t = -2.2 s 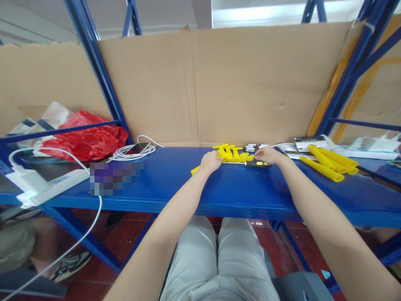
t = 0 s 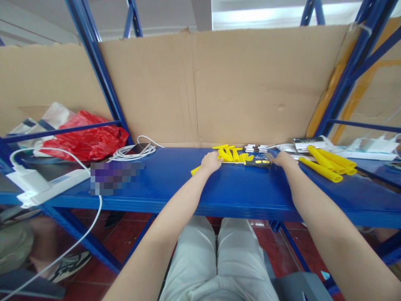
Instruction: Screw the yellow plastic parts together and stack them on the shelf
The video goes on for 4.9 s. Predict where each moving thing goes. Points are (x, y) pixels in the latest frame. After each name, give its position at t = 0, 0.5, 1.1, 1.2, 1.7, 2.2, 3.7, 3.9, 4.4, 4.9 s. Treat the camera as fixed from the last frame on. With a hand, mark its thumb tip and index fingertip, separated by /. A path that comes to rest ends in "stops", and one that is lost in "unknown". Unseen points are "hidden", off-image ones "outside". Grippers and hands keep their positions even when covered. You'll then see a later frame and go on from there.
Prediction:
metal scraper blade: (269, 157) (271, 157) (238, 141) (232, 144) (230, 148) (230, 148) (231, 151) stops
left hand: (221, 159)/(219, 157) (221, 159)/(219, 157) (223, 157)/(221, 155) (223, 156)/(222, 154) (225, 155)/(224, 154) (226, 157)/(226, 152) (224, 157)/(229, 151) stops
right hand: (268, 159)/(275, 157) (268, 155)/(275, 156) (239, 142)/(246, 149) (232, 144)/(241, 152) (232, 151)/(238, 155) (234, 155)/(236, 158) (245, 150)/(247, 151) (251, 156)/(250, 156) (248, 159)/(252, 156) (252, 155)/(255, 153)

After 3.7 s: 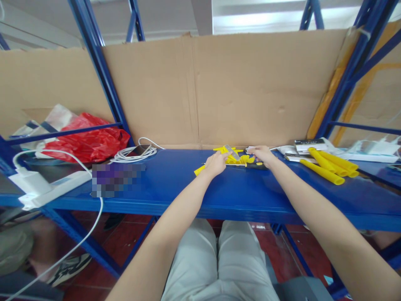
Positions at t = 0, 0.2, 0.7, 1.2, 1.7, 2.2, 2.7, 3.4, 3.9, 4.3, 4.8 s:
yellow plastic clamp plate: (251, 160) (251, 160) (252, 158) (252, 155) (255, 145) (249, 143) (235, 154) (236, 158) (235, 156) (236, 159) (237, 160)
right hand: (246, 152)/(248, 153) (252, 158)/(251, 158) (249, 161)/(253, 158) (253, 157)/(256, 155) (253, 144)/(255, 144) (247, 144)/(247, 142) (230, 151)/(238, 154) (229, 153)/(238, 154) (229, 152)/(237, 155) (230, 154)/(237, 155) (263, 159)/(261, 159)

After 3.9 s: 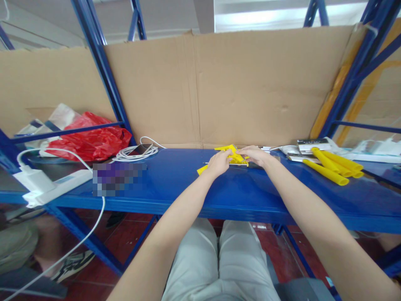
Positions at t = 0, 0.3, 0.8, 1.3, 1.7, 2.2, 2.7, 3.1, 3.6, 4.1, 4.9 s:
yellow plastic clamp plate: (236, 156) (237, 158) (238, 159) (239, 160) (239, 161) (239, 161) (240, 161) (241, 163) (240, 163) (240, 163) (235, 159)
left hand: (229, 159)/(232, 155) (229, 160)/(235, 154) (230, 161)/(235, 155) (231, 162)/(236, 156) (231, 163)/(237, 157) (232, 163)/(238, 157) (232, 164)/(238, 159) (233, 164)/(238, 161) (233, 164)/(238, 160) (234, 164)/(239, 161) (229, 162)/(231, 151)
right hand: (230, 152)/(239, 155) (232, 154)/(238, 155) (265, 159)/(263, 159) unknown

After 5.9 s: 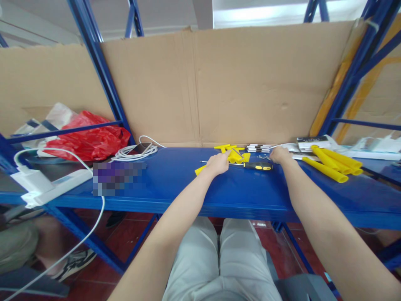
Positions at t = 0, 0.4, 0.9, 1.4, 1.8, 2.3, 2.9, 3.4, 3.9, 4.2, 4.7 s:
yellow plastic scraper handle: (216, 163) (215, 163) (226, 153) (217, 160) (218, 166) (218, 165) (216, 165) (213, 166) stops
yellow plastic clamp plate: (234, 156) (235, 156) (236, 145) (223, 140) (228, 148) (226, 146) (221, 145) (215, 146) (213, 146) stops
black and yellow screwdriver: (247, 166) (247, 166) (247, 166) (247, 166) (247, 166) (247, 166) (247, 166) (247, 166) (246, 146) (263, 141) (268, 137)
left hand: (226, 161)/(230, 151) (226, 161)/(230, 151) (230, 153)/(234, 141) (226, 150)/(225, 148) (230, 157)/(232, 155) (230, 155)/(231, 152) (225, 153)/(224, 150) (221, 154)/(220, 150) (219, 153)/(218, 150) stops

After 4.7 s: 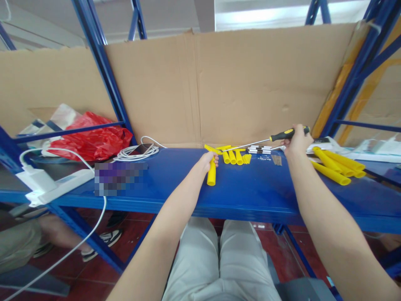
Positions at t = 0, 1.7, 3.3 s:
black and yellow screwdriver: (269, 139) (269, 139) (260, 140)
right hand: (294, 127)/(297, 128) (290, 117)/(285, 127) (287, 123)/(292, 130)

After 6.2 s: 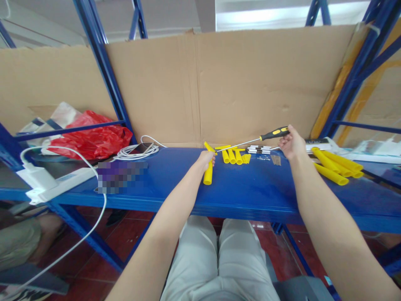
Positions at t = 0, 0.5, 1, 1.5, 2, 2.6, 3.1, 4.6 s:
black and yellow screwdriver: (259, 139) (258, 138) (258, 138) (259, 139) (259, 140) (258, 138) (262, 138) (241, 158)
right hand: (286, 121)/(291, 133) (286, 122)/(289, 132) (287, 123)/(289, 133) (286, 122)/(291, 135) (287, 120)/(290, 134) (287, 119)/(291, 134) (291, 122)/(294, 135) (258, 156)/(258, 158)

